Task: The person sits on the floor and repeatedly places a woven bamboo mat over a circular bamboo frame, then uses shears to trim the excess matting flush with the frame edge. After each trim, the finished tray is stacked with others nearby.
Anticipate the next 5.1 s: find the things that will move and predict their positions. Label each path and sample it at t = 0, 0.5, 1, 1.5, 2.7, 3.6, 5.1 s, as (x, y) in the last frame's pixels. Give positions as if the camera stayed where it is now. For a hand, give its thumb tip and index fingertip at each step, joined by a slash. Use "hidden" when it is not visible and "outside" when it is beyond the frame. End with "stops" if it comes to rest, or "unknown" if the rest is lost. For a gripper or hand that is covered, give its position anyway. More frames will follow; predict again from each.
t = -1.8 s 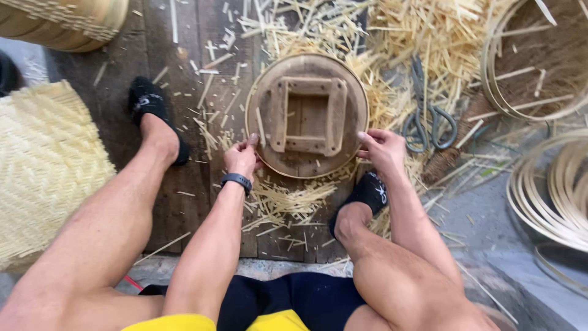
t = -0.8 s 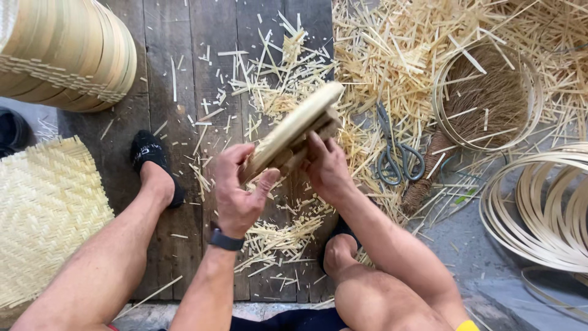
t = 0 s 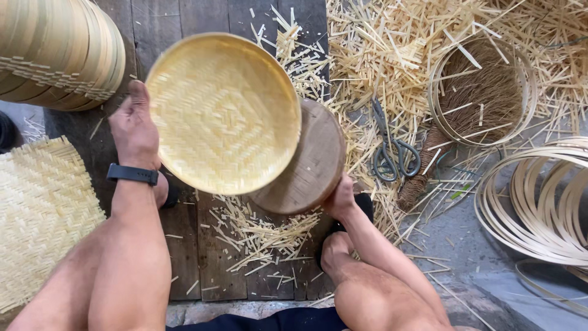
round wooden stool mold: (296, 158) (276, 161) (252, 164) (252, 164) (252, 164) hidden hidden
round woven bamboo tray: (222, 114) (276, 144) (262, 108) outside outside hidden hidden
woven bamboo mat: (39, 216) (39, 216) (39, 216) (39, 216) outside (287, 149) (283, 143)
left hand: (137, 87)/(160, 103) (238, 108)/(223, 102) (240, 168)/(249, 159) outside outside (232, 154)/(227, 156) (236, 152)/(230, 147)
right hand: (340, 166)/(322, 156) (336, 195)/(337, 194) (336, 191)/(337, 193) (333, 187)/(335, 189) (336, 177)/(338, 177) (333, 158)/(341, 154) (422, 128)/(438, 115)

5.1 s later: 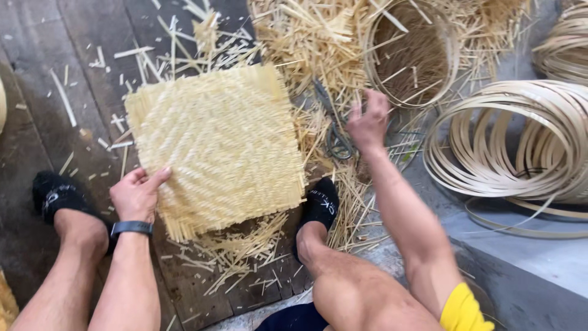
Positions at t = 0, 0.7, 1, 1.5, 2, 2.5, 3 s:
thin bamboo hoop: (411, 52) (430, 59) (488, 24) (262, 188) (229, 169) (217, 163) (219, 160)
left hand: (167, 172)/(157, 167) (156, 165)/(92, 154) (125, 124)/(73, 104) (102, 189)/(137, 204) (98, 180)/(122, 195) (153, 183)/(144, 180) (165, 183)/(154, 179)
right hand: (353, 106)/(364, 91) (409, 102)/(415, 103) (473, 123)/(472, 125) (385, 164)/(378, 124) (326, 132)/(312, 134) (280, 143)/(276, 117) (278, 144)/(279, 137)

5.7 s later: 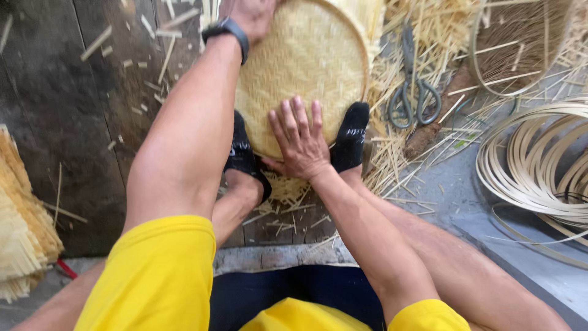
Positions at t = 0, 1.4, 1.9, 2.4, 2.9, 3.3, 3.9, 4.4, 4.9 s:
round wooden stool mold: hidden hidden hidden (296, 59) (302, 96) (305, 100) (294, 112) (303, 103) (297, 103)
woven bamboo mat: (299, 78) (293, 78) (283, 85) (297, 50) (302, 96) (305, 100) (296, 112) (303, 103) (297, 103)
thin bamboo hoop: (299, 78) (292, 83) (283, 88) (297, 48) (302, 96) (305, 100) (294, 112) (303, 103) (297, 103)
large metal shears: (411, 83) (411, 83) (411, 83) (411, 83) (411, 83) (411, 83) (399, 94) (395, 119) (363, 125)
left hand: outside/(274, 0) (205, 35)/(208, 44) (200, 64)/(204, 80) (195, 52)/(218, 51) (244, 63)/(224, 58) (281, 119)/(249, 78) (311, 64)/(305, 39) (320, 48)/(286, 11) (345, 99)/(298, 69)
right hand: (262, 162)/(272, 112) (435, 29)/(435, 51) (374, 108)/(376, 106) (400, 56)/(370, 65) (373, 87)/(374, 79) (324, 101)/(330, 56) (393, 117)/(416, 98) (385, 140)/(401, 136) (361, 139)/(381, 133)

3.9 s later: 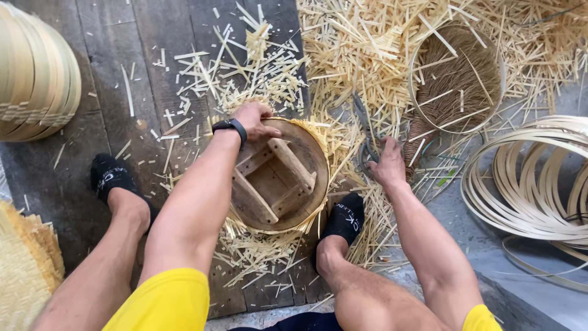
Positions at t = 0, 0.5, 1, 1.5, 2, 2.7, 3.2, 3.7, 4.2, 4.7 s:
large metal shears: (369, 140) (364, 164) (339, 174) (335, 158) (331, 140) (341, 143) (338, 140) (325, 136) (319, 130) (312, 128)
left hand: (277, 134)/(270, 116) (275, 124)/(242, 104) (312, 157)/(262, 142) (312, 163)/(267, 142) (312, 178)/(278, 141) (291, 207)/(293, 158) (300, 162)/(260, 153) (302, 182)/(273, 149) (296, 195)/(283, 155) (280, 209)/(283, 167)
right hand: (369, 161)/(385, 141) (357, 185)/(375, 178) (339, 187)/(357, 178) (341, 165)/(356, 157) (345, 151)/(356, 143) (352, 152)/(362, 140) (345, 146)/(358, 137) (333, 149)/(346, 132) (333, 142)/(342, 127) (329, 140)/(338, 126)

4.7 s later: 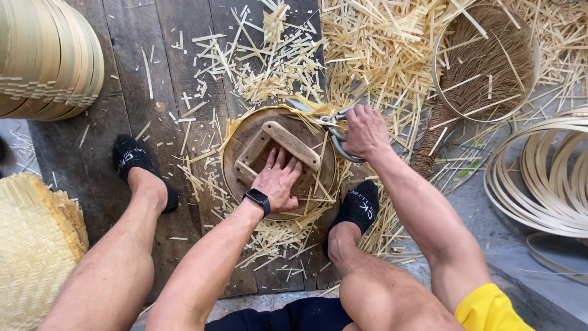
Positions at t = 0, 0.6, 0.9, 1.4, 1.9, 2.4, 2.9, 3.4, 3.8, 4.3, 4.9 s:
large metal shears: (329, 121) (336, 129) (327, 127) (321, 124) (322, 122) (319, 126) (325, 127) (398, 134) (395, 113) (382, 109) (382, 109)
left hand: (293, 202)/(298, 160) (312, 171)/(274, 134) (313, 182)/(287, 138) (303, 194)/(297, 145) (287, 203)/(303, 161) (312, 172)/(280, 145) (307, 193)/(291, 154) (284, 132)/(275, 136) (287, 134)/(268, 100) (297, 121)/(290, 116) (235, 126)/(227, 128)
right hand: (346, 134)/(356, 119) (354, 138)/(357, 125) (344, 142)/(354, 122) (339, 136)/(348, 120) (337, 133)/(348, 119) (332, 137)/(346, 123) (338, 138)/(348, 126) (398, 159)/(410, 154) (399, 120)/(406, 124) (331, 162)/(334, 160) (326, 178)/(332, 178)

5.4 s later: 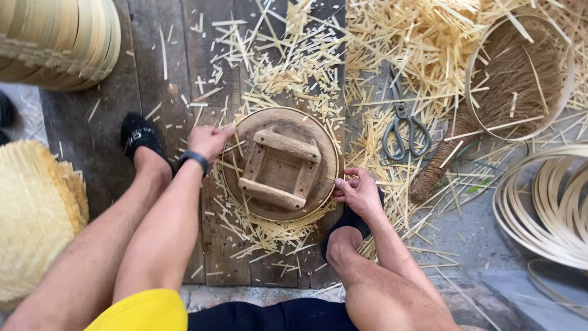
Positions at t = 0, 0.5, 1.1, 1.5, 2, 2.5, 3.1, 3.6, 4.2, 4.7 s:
round wooden stool mold: (279, 164) (285, 151) (287, 141) (296, 114) (340, 156) (315, 143) (288, 130) stops
woven bamboo mat: (279, 164) (284, 152) (287, 141) (274, 109) (230, 85) (277, 134) (269, 102) outside outside outside
thin bamboo hoop: (279, 164) (284, 152) (287, 141) (280, 109) (230, 85) (277, 134) (269, 102) outside outside outside
left hand: (233, 131)/(221, 142) (233, 172)/(235, 179) (261, 184)/(265, 186) (270, 171)/(248, 129) (144, 92)/(160, 71) (227, 87)/(225, 85) (292, 167)/(300, 146) outside outside (71, 179)/outside
right hand: (337, 180)/(344, 172) (342, 160)/(349, 153) (335, 159)/(350, 146) (289, 137)/(298, 125) (391, 162)/(353, 146) (349, 181)/(349, 171) (349, 180)/(351, 180) (349, 172)/(351, 173) stops

